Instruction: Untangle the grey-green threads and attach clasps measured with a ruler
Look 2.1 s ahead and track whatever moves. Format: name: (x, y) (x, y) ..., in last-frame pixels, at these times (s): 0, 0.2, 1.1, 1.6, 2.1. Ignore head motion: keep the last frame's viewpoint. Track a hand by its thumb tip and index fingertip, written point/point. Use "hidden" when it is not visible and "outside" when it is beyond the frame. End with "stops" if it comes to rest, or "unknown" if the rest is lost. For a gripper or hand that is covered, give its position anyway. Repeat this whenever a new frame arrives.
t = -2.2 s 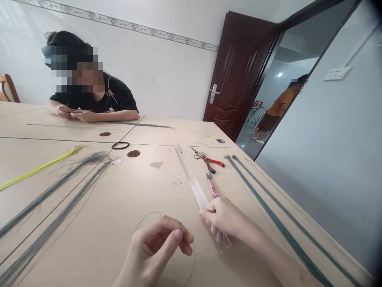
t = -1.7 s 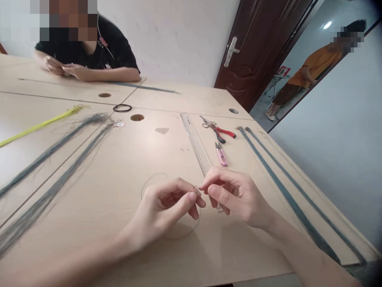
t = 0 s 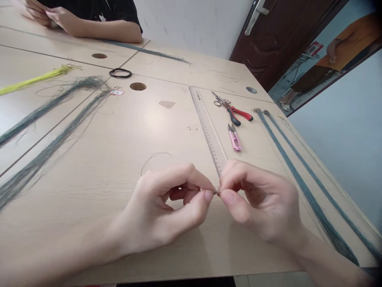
right hand: (219, 194)/(228, 203) (218, 195)/(229, 204) (227, 189)/(230, 203) (221, 194)/(229, 203) (221, 196)/(228, 205)

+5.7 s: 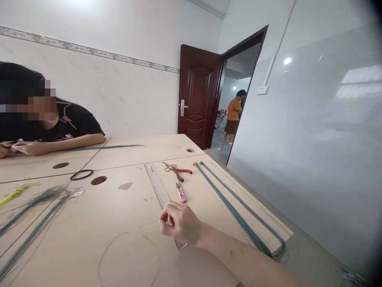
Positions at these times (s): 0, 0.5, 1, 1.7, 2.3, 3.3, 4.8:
thin grey-green thread with small metal clasp: (146, 239) (146, 228) (150, 251) (159, 235) (158, 237) (156, 242) (155, 242)
right hand: (164, 224)/(166, 226) (161, 229)/(165, 225) (164, 224)/(164, 228) (162, 231)/(160, 234) (160, 229)/(163, 241) (159, 240)/(158, 246) (160, 238)/(156, 241)

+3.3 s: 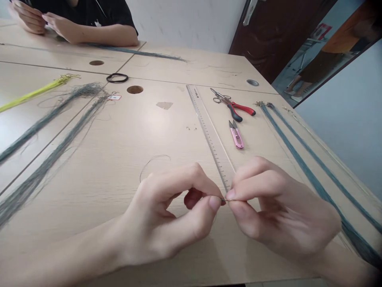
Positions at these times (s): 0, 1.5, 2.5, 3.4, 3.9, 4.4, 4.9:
left hand: (213, 199)/(219, 216) (207, 193)/(210, 214) (206, 194)/(216, 213) (204, 200)/(215, 217) (204, 198)/(215, 220) stops
right hand: (231, 201)/(233, 213) (235, 199)/(231, 204) (226, 198)/(234, 210) (228, 204)/(231, 213) (228, 200)/(225, 208) (230, 199)/(223, 212) (231, 198)/(223, 208)

